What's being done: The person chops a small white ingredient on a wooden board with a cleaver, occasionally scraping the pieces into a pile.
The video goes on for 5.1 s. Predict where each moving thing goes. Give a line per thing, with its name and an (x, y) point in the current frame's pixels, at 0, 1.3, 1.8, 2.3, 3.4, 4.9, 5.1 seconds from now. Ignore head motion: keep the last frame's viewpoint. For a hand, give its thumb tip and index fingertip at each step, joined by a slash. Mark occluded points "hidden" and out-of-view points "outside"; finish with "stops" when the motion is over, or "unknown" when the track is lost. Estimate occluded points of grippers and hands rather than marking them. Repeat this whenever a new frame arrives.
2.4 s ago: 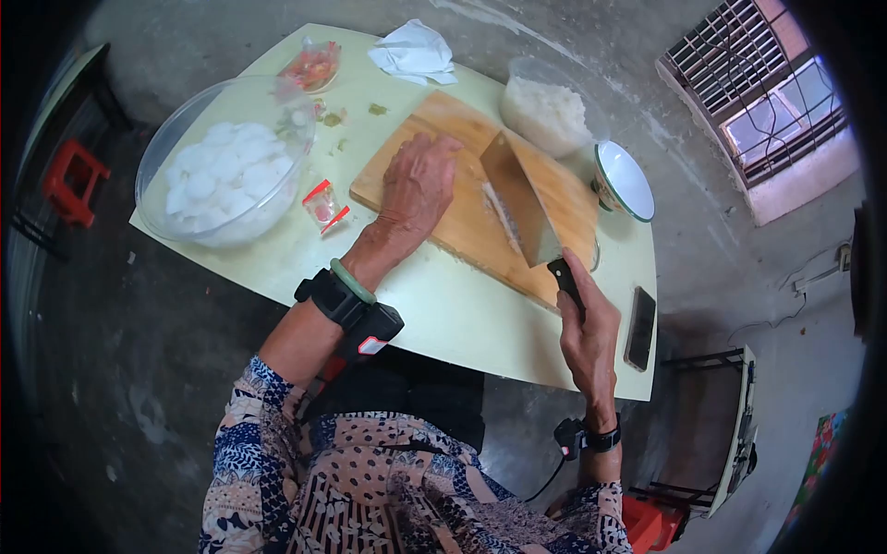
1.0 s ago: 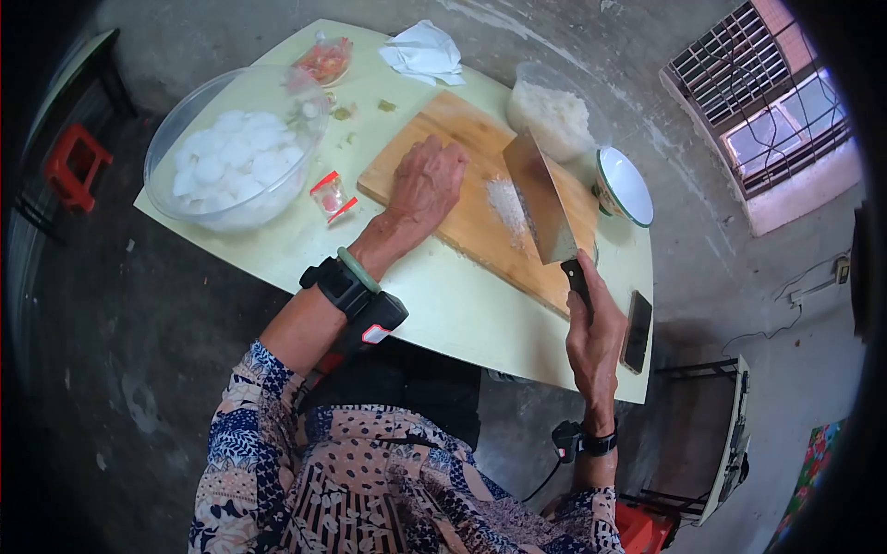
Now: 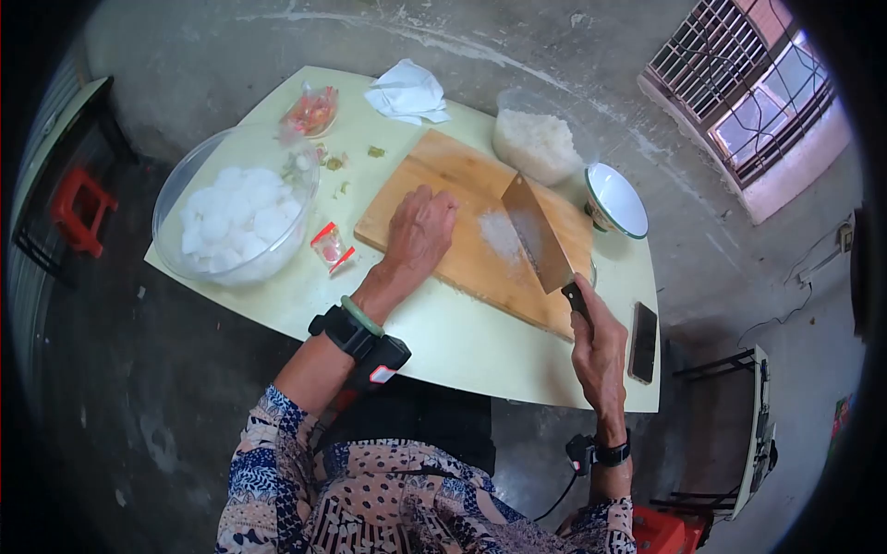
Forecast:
steel cleaver with black handle: (542, 240) (533, 237) (522, 233) (517, 224) (520, 204) (525, 213) (529, 211)
left hand: (448, 214)/(448, 205) (454, 214)/(453, 204) (448, 213)/(450, 204) (448, 212)/(449, 203) (453, 216)/(452, 210) (468, 214)/(462, 211) (470, 215)/(463, 213)
right hand: (579, 317)/(581, 275) (572, 312)/(573, 271) (571, 306)/(567, 266) (572, 289)/(567, 252) (574, 262)/(567, 224) (573, 274)/(570, 238) (575, 274)/(573, 237)

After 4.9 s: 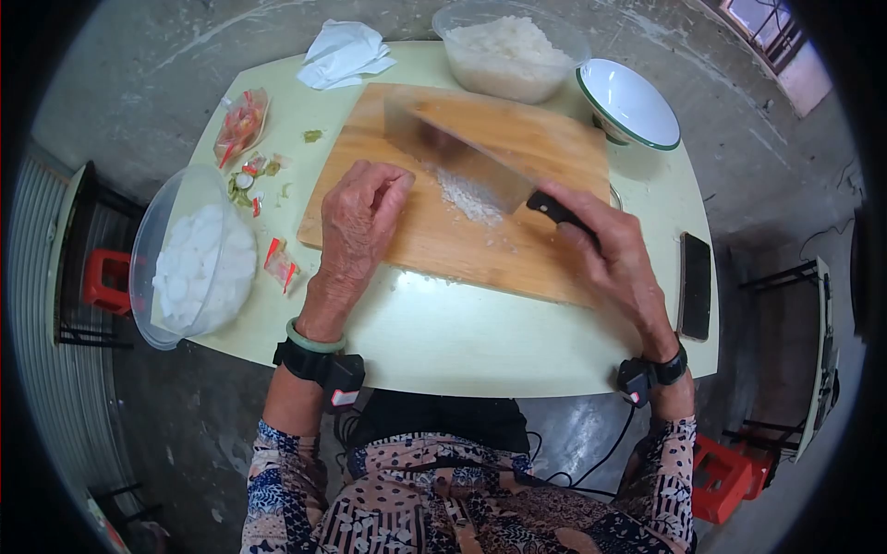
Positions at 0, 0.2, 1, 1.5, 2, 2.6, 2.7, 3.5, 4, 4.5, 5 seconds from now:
steel cleaver with black handle: (474, 161) (477, 157) (476, 151) (480, 138) (476, 158) (480, 150) (483, 151) (465, 169) (456, 206) (466, 193) (485, 159)
left hand: (405, 182)/(398, 181) (406, 184)/(399, 182) (399, 174)/(392, 178) (405, 185)/(399, 182) (406, 188)/(401, 185) (404, 187)/(399, 185) (404, 188)/(400, 186) (404, 192)/(401, 186) (336, 156)/(347, 149) (329, 153)/(341, 143) (377, 166)/(371, 164)
right hand: (567, 228)/(546, 180) (569, 228)/(549, 180) (567, 227)/(548, 179) (576, 221)/(557, 171) (564, 228)/(543, 175) (576, 217)/(558, 167) (575, 227)/(550, 178) (565, 235)/(539, 188) (567, 260)/(542, 217) (569, 250)/(551, 202) (571, 247)/(555, 196)

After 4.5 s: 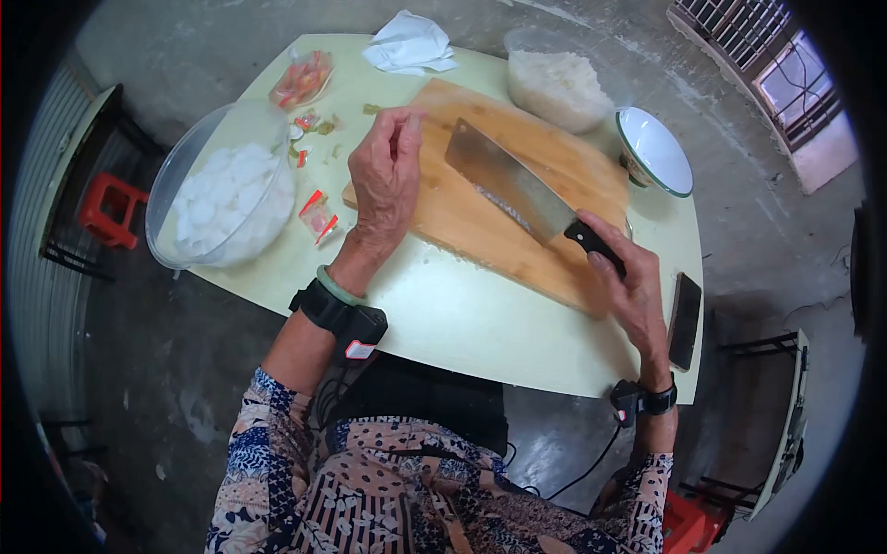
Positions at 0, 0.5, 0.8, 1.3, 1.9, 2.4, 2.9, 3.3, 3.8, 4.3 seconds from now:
steel cleaver with black handle: (518, 188) (543, 163) (548, 162) (554, 169) (543, 164) (549, 162) (554, 171) (546, 180) (536, 174) (540, 181)
left hand: (411, 120)/(421, 116) (444, 146)/(437, 144) (449, 155)/(441, 153) (451, 161)/(443, 159) stops

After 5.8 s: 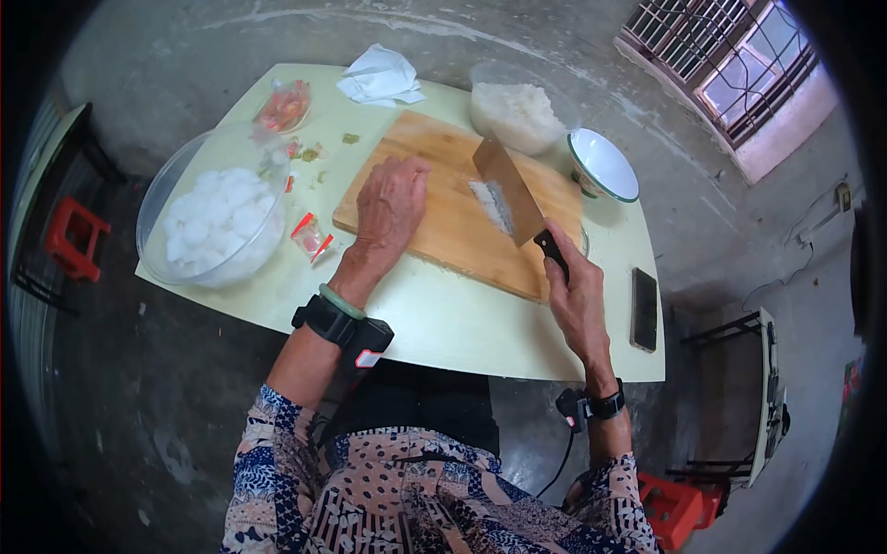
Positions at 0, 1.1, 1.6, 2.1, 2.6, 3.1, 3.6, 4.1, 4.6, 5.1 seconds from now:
steel cleaver with black handle: (514, 195) (515, 204) (588, 227) (517, 207) (512, 178) (494, 188) (518, 196) (519, 203) (514, 198) (503, 193)
right hand: (556, 264)/(554, 223) (560, 276)/(559, 234) (609, 294)/(614, 252) (550, 280)/(549, 234) (555, 241)/(547, 198) (561, 244)/(546, 208) (565, 264)/(559, 223) (557, 278)/(557, 231) (553, 269)/(552, 224) (546, 266)/(545, 220)

